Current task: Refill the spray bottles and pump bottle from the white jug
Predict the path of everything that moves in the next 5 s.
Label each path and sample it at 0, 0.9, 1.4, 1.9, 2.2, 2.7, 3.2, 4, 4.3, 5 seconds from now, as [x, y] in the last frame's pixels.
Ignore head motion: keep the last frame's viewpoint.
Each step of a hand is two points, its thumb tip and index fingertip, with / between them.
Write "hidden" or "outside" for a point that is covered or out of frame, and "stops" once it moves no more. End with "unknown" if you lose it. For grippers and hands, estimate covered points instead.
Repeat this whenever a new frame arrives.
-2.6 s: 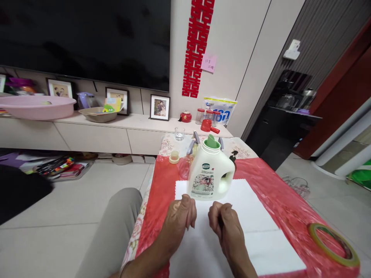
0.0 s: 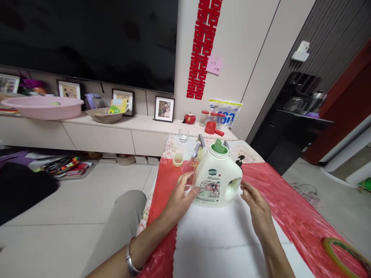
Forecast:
white detergent jug with green spout: [216, 179] [228, 186] [279, 209] [270, 209] [271, 209] [270, 210] [274, 212] stops
dark green bottle: hidden hidden [237, 174] [237, 174] [240, 172] [246, 170] [207, 209] [223, 248] [215, 243] [223, 231]
black pump head with tube: [240, 160] [240, 160] [240, 160] [240, 160] [242, 157] [247, 154] [202, 180] [216, 202] [205, 192] [183, 181]
left hand: [198, 185]/[195, 173] [219, 197]/[213, 168] [266, 223]/[255, 181] unknown

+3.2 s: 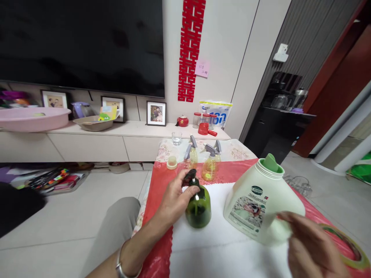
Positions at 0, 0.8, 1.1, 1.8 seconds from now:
dark green bottle: [198, 207] [213, 243] [209, 240] [216, 228]
black pump head with tube: [192, 179] [204, 199] [194, 190] [176, 183]
left hand: [198, 186]/[198, 174] [208, 211]/[214, 197] [204, 200]/[200, 187] [184, 183]/[180, 184]
right hand: [286, 235]/[290, 212] [235, 259]/[211, 207] [222, 259]/[209, 206] [225, 247]/[220, 199]

